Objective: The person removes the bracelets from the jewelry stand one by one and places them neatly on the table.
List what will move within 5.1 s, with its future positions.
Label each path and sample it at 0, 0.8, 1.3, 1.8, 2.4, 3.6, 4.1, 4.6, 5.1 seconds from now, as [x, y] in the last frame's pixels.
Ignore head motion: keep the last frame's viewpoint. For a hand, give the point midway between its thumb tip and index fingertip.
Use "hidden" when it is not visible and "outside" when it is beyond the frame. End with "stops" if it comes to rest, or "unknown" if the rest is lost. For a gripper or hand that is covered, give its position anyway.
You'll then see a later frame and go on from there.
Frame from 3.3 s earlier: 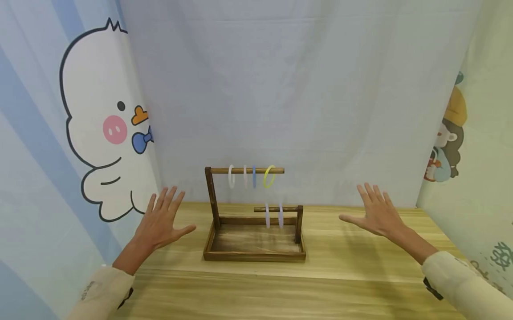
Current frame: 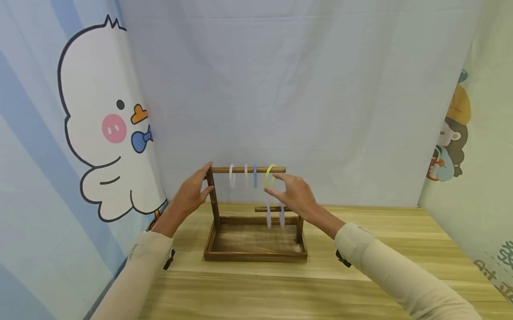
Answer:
yellow bracelet: [270, 176] [269, 175] [270, 175] [273, 175] [277, 175] [286, 185] [278, 189] [262, 191] [250, 193]
right hand: [265, 181] [260, 179] [261, 180] [271, 176] [279, 175] [290, 182] [282, 183] [267, 186] [256, 188]

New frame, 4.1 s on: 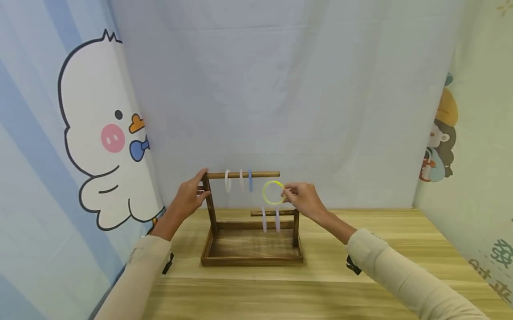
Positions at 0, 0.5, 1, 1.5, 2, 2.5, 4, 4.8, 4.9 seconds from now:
yellow bracelet: [274, 193] [257, 195] [246, 197] [233, 209] [221, 231] [216, 249] [209, 276] stops
right hand: [277, 187] [262, 190] [252, 192] [239, 203] [229, 221] [224, 238] [217, 261] stops

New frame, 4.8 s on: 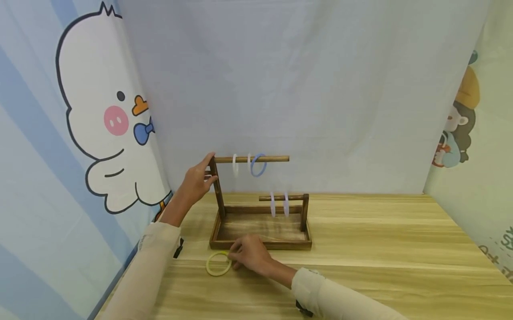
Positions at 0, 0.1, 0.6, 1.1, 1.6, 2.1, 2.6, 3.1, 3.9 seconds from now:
right hand: [228, 249] [228, 248] [230, 246] [235, 237] [240, 217] [244, 196] [248, 181] [249, 172] [245, 172]

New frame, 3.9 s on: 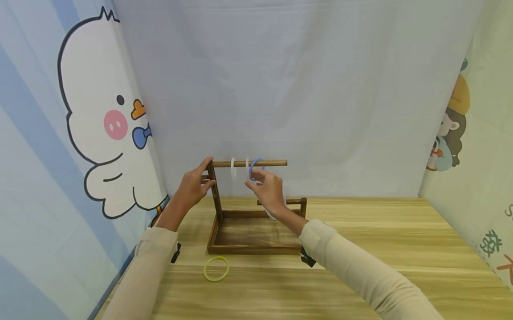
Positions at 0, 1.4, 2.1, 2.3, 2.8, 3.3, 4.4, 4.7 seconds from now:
blue bracelet: [256, 170] [269, 170] [278, 170] [280, 170] [289, 171] [280, 179] [257, 206] [252, 216]
right hand: [244, 175] [272, 169] [281, 168] [285, 169] [292, 170] [285, 177] [263, 202] [258, 211]

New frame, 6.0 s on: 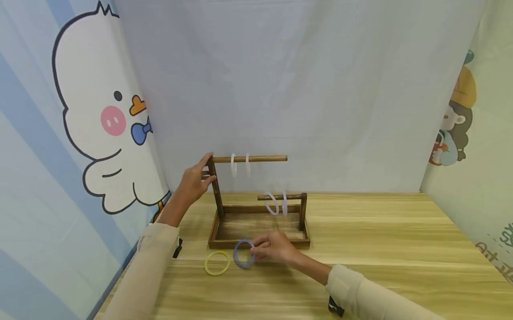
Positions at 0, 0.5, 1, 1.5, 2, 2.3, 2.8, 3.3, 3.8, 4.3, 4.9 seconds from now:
right hand: [249, 243] [250, 248] [250, 250] [250, 251] [250, 251] [250, 248] [248, 237] [249, 218] [248, 201] [247, 188] [246, 177]

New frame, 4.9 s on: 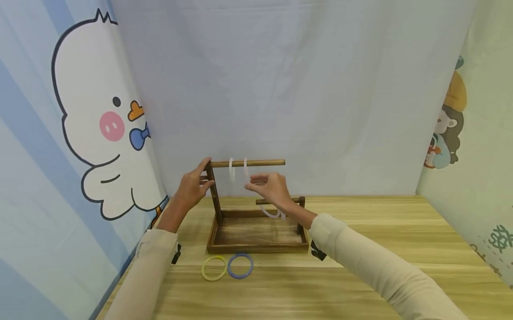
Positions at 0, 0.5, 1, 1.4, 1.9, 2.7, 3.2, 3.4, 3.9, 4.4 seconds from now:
pale pink bracelet: [245, 169] [246, 169] [243, 170] [244, 170] [249, 171] [261, 171] [268, 171] [272, 171] [277, 171] [284, 171]
right hand: [245, 181] [241, 175] [243, 172] [244, 171] [249, 171] [259, 172] [267, 172] [271, 172] [276, 172] [282, 172]

